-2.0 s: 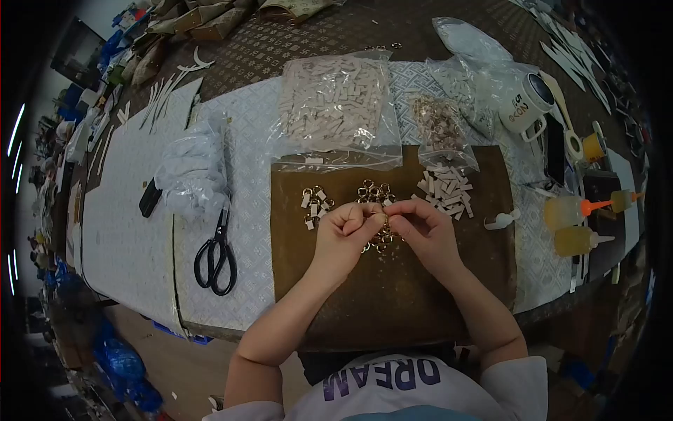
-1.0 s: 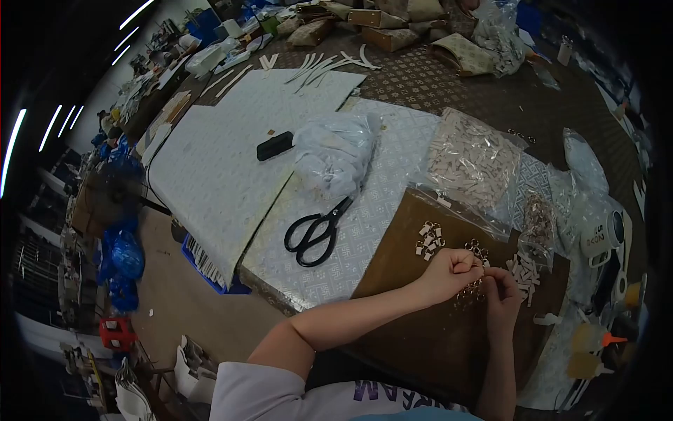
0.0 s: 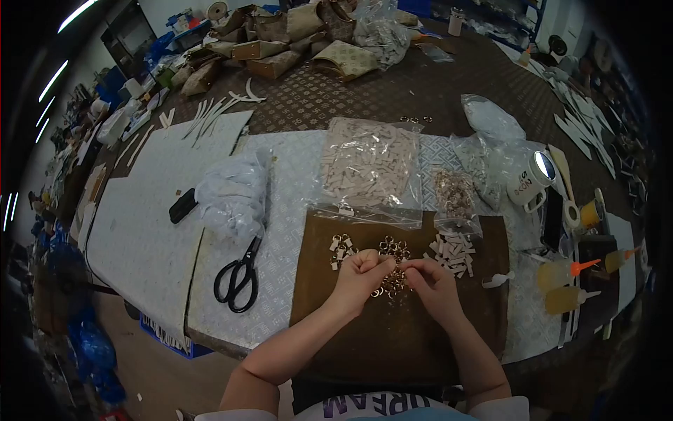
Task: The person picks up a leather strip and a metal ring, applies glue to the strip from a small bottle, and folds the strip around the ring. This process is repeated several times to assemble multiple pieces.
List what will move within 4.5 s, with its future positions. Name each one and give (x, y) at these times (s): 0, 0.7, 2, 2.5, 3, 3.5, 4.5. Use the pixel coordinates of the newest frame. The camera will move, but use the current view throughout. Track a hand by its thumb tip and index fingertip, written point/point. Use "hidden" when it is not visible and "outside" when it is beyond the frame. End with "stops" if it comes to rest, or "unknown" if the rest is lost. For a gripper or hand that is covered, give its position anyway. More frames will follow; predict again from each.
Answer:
metal ring with folded leather tab: (396, 264) (404, 266) (377, 249) hidden hidden hidden hidden
beige leather strip: hidden hidden (402, 265) (415, 252) (411, 255) (414, 256) (401, 268)
gold metal ring: hidden hidden hidden hidden hidden (393, 256) (407, 268)
left hand: (390, 264)/(365, 273) (396, 271)/(400, 264) (370, 246)/(373, 241) (358, 242)/(359, 229) (382, 255)/(384, 245) (387, 258)/(386, 250) (394, 264)/(405, 257)
right hand: (411, 273)/(405, 268) (404, 275)/(403, 273) (408, 269)/(404, 271) (422, 260)/(419, 254) (419, 260)/(415, 255) (421, 260)/(417, 254) (414, 270)/(414, 265)

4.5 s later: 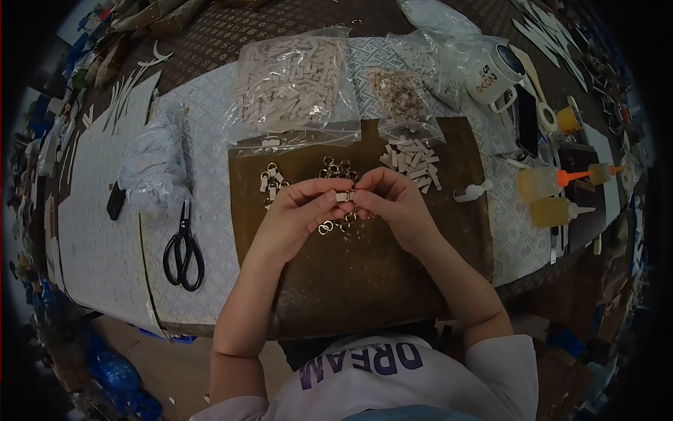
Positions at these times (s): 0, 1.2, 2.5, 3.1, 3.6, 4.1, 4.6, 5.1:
small white glue bottle: (473, 192) (473, 192) (438, 224) (418, 243) (416, 245) (428, 234) (484, 175) (483, 178)
beige leather strip: (343, 197) (347, 199) (375, 224) stops
gold metal ring: (350, 196) (350, 194) (376, 218) (376, 224) (377, 225) (377, 218) stops
left hand: (331, 195)/(346, 182) (341, 199)/(344, 187) (363, 225)/(370, 213) (366, 228)/(372, 216) (367, 228)/(372, 218) (365, 224)/(371, 214) stops
right hand: (360, 196)/(360, 190) (357, 200)/(359, 198) (429, 234)/(439, 206) (410, 254)/(419, 230) (412, 255)/(416, 235) (423, 244)/(430, 221) (486, 185)/(487, 167) (476, 188)/(484, 169)

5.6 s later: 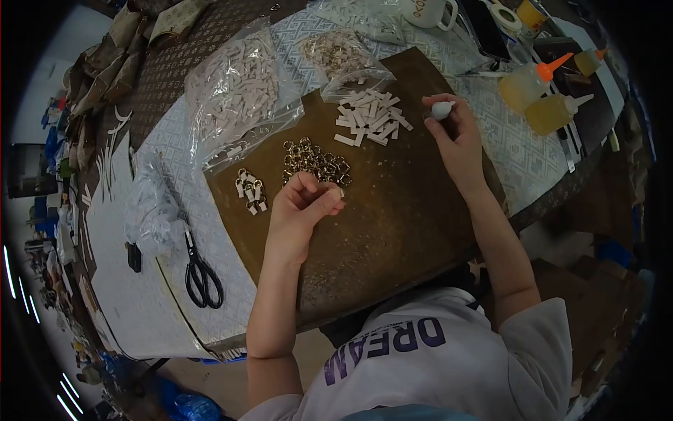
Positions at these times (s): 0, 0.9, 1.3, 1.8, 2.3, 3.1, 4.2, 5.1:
beige leather strip: (340, 193) (310, 180) (292, 176) (291, 171) (291, 172) (296, 170) hidden hidden
gold metal ring: (339, 186) (310, 177) (293, 174) (292, 167) (293, 169) (297, 166) hidden hidden
beige leather strip: hidden (367, 139) (335, 144) (308, 139) (309, 147) hidden (306, 142) (298, 162)
left hand: (333, 192)/(317, 194) (308, 182)/(284, 200) (291, 176)/(270, 199) (289, 174)/(267, 196) (287, 177)/(266, 200) (289, 175)/(288, 167) (240, 177)/(238, 169) (284, 172)/(284, 158)
right hand: (432, 119)/(435, 101) (377, 146)/(383, 140) (339, 146)/(349, 139) (314, 143)/(316, 140) (316, 146)/(308, 147) (306, 175)/(306, 163) (316, 146)/(309, 143) (310, 161)/(305, 157)

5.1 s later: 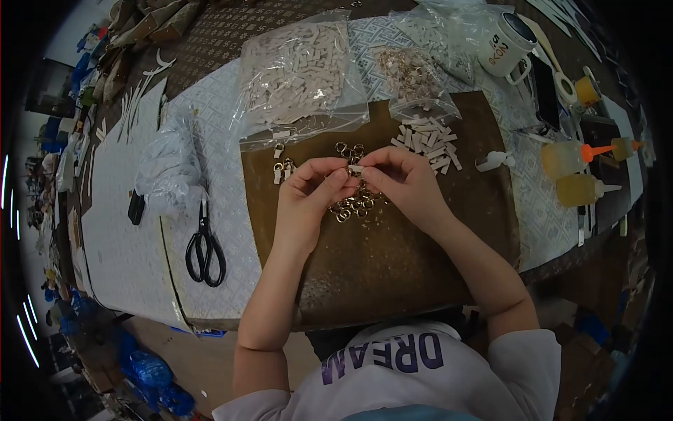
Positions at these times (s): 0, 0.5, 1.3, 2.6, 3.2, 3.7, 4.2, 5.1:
small white glue bottle: (495, 159) (495, 159) (495, 159) (440, 219) (428, 220) (429, 220) (432, 217) (509, 135)
beige leather strip: (356, 169) (350, 177) (354, 183) (380, 202) (381, 207) stops
gold metal ring: (350, 171) (356, 177) (357, 179) (388, 203) stops
left hand: (340, 175)/(343, 161) (340, 179)/(351, 164) (348, 187)/(350, 170) (368, 202)/(371, 190) (371, 207)/(376, 193) (372, 206)/(377, 194) (369, 203)/(374, 192) (375, 208)/(376, 196)
right hand: (369, 173)/(363, 167) (368, 175)/(364, 168) (366, 183)/(371, 183) (436, 232)/(441, 203) (423, 232)/(427, 205) (427, 230)/(430, 204) (428, 226)/(432, 201) (509, 148)/(511, 124)

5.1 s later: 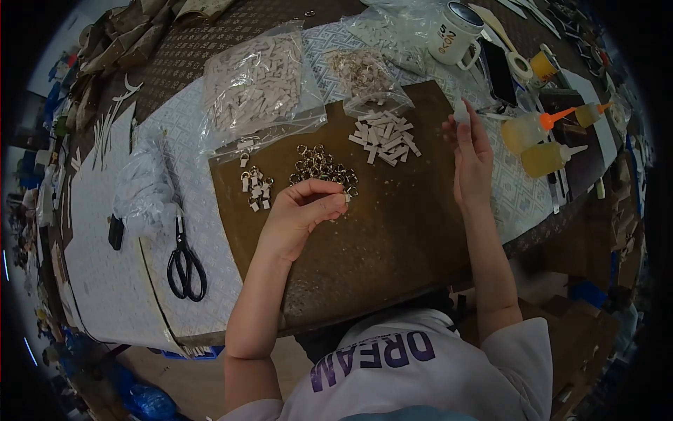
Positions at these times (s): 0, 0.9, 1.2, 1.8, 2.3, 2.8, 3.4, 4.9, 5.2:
small white glue bottle: (461, 114) (442, 125) stops
beige leather strip: (347, 198) (342, 195) (334, 194) (307, 187) (287, 173) (293, 176) (289, 173) (299, 171) (303, 169)
gold metal ring: (350, 191) (342, 190) (334, 189) (304, 183) (290, 169) (291, 172) (289, 168) (297, 168) (304, 166)
left hand: (337, 199)/(338, 188) (336, 196)/(324, 192) (330, 197)/(312, 200) (312, 186)/(292, 198) (294, 176)/(275, 196) (295, 178)/(277, 201) (289, 178)/(272, 203) (282, 181)/(283, 172) (294, 179)/(298, 171)
right hand: (461, 125)/(462, 104) (434, 134)/(444, 118) (431, 134)/(448, 113) (448, 140)/(472, 116) (306, 169)/(301, 161) (303, 178)/(298, 169) (302, 178)/(298, 163) (309, 176)/(309, 172) (307, 185)/(317, 189)

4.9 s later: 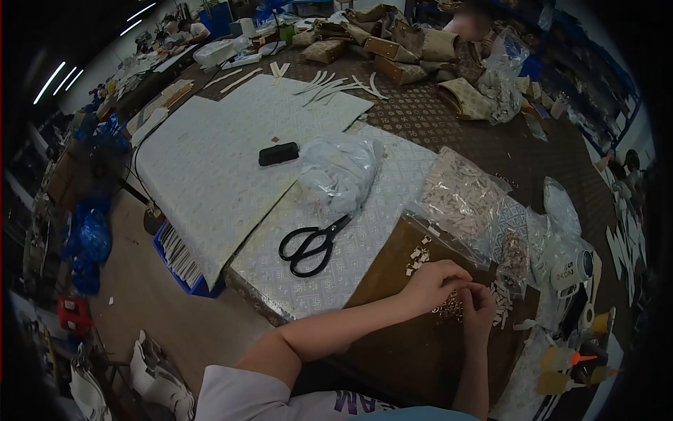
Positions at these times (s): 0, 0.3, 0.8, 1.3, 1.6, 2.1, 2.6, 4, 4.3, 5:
beige leather strip: hidden hidden hidden (484, 291) (486, 292) (470, 283) (470, 285) (468, 287) stops
gold metal ring: hidden hidden hidden hidden (466, 275) (469, 280) (469, 283) stops
left hand: (463, 282)/(467, 278) (463, 286)/(465, 283) (432, 254)/(436, 250) (453, 280)/(461, 275) (459, 276)/(462, 271) (464, 276)/(469, 271) (464, 279)/(470, 275) (464, 289)/(468, 281) stops
right hand: (465, 290)/(464, 288) (463, 294)/(464, 301) (493, 285)/(493, 283) (485, 296)/(490, 295) (487, 294)/(492, 295) (474, 288)/(472, 287) (477, 289)/(473, 284) (472, 294)/(471, 292) (469, 293)/(471, 294) (522, 298)/(523, 292)

